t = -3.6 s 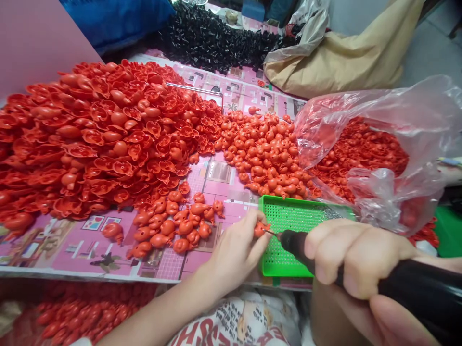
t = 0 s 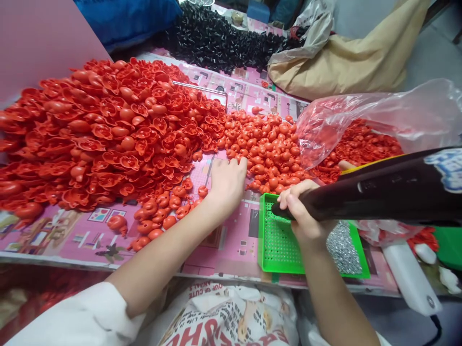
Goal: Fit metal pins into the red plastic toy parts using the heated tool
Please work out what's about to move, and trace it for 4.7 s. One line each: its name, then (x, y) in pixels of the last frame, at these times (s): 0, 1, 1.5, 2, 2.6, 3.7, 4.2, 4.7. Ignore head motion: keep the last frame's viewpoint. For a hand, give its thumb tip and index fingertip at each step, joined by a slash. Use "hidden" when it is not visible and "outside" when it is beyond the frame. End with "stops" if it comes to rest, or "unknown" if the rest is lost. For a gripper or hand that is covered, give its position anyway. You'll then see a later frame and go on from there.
black electric tool with yellow lever: (372, 192) (358, 231) (347, 262) (371, 235) (363, 211) hidden (381, 220) (366, 196)
red plastic toy part: hidden (225, 184) (225, 184) (225, 184) (235, 181) (260, 231) hidden hidden
left hand: (240, 173)/(240, 167) (262, 232)/(259, 234) (258, 240)/(263, 240) (209, 206)/(197, 203) (236, 188)/(235, 190) (264, 238)/(265, 236) (223, 194)/(212, 189) (250, 192)/(251, 189)

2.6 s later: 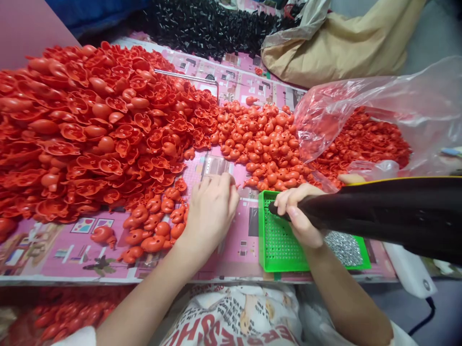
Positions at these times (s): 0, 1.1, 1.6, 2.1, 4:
black electric tool with yellow lever: (375, 211) hidden (400, 224) (379, 194) (419, 223)
red plastic toy part: (232, 181) (261, 233) hidden hidden hidden
left hand: (233, 188)/(232, 189) (266, 238)/(266, 237) (220, 196)/(207, 190) (248, 190)/(249, 186) (245, 196)/(249, 188)

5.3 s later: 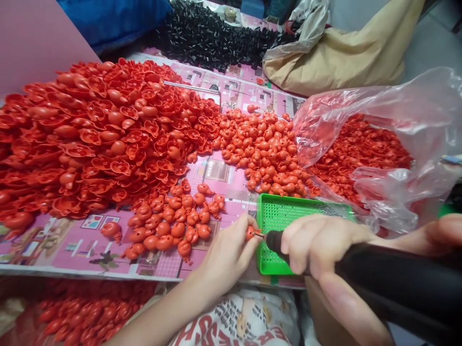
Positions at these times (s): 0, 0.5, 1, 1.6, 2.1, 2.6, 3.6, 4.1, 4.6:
black electric tool with yellow lever: (375, 277) (394, 267) (410, 258) (383, 229) (375, 251) (362, 290) (391, 236) (379, 235) (382, 236)
left hand: (257, 236)/(257, 235) (258, 241)/(257, 242) (214, 215)/(205, 209) (254, 187)/(252, 186) (265, 238)/(261, 238) (260, 246)/(262, 246) (235, 191)/(230, 177) (254, 187)/(253, 186) (268, 236)/(267, 239)

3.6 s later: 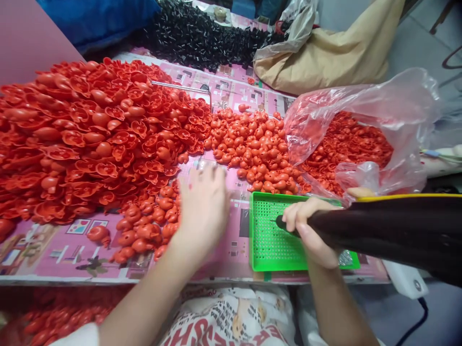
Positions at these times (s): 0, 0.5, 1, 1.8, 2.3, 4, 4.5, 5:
black electric tool with yellow lever: (372, 229) (362, 229) (363, 229) (345, 288) hidden hidden (341, 282) (394, 256)
red plastic toy part: hidden hidden (246, 177) (246, 177) (246, 177) (248, 233) (253, 242) hidden
left hand: (226, 190)/(222, 177) (246, 186)/(245, 185) (260, 234)/(259, 237) (257, 247)/(261, 248) (235, 242)/(234, 247) (255, 237)/(253, 235) (254, 248)/(256, 248) (220, 187)/(206, 185)
right hand: (297, 223)/(301, 230) (290, 220)/(295, 226) (298, 224)/(301, 231) (299, 297)/(315, 306) unknown

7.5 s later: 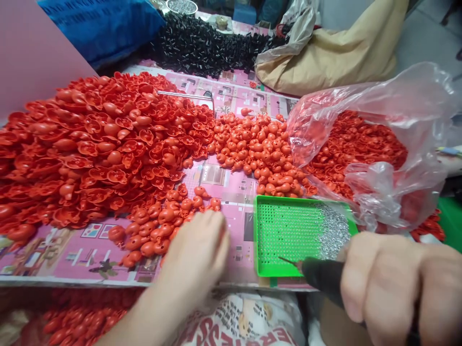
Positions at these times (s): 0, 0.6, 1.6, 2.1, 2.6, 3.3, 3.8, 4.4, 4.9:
black electric tool with yellow lever: hidden (399, 220) (369, 273) (325, 269) (393, 262) (351, 227) (354, 269) (336, 273) (389, 252)
left hand: (228, 239)/(220, 246) (247, 166)/(248, 165) (256, 237)/(255, 237) (254, 245)/(256, 248) (194, 210)/(182, 210) (253, 176)/(251, 171) (255, 237)/(255, 237) (258, 249)/(260, 249) (225, 196)/(219, 193)

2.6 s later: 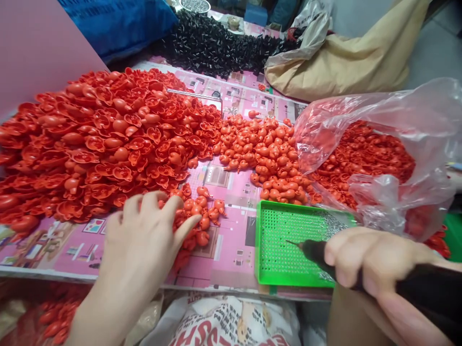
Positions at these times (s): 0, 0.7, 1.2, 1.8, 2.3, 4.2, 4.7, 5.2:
black electric tool with yellow lever: (411, 286) (362, 243) (371, 291) (352, 294) (407, 275) (393, 308) (409, 291) (421, 278)
red plastic toy part: hidden hidden (252, 243) (257, 251) hidden hidden hidden hidden
left hand: (199, 211)/(187, 210) (260, 181)/(257, 175) (259, 243)/(258, 243) (261, 256)/(263, 256) (231, 199)/(225, 196) (269, 242)/(270, 243) (273, 251)/(276, 255) (239, 197)/(218, 192)
right hand: (373, 290)/(379, 303) (281, 233)/(286, 237) (338, 325)/(343, 324) (313, 308)/(316, 317) (374, 272)/(368, 284) (361, 327)/(364, 331) unknown

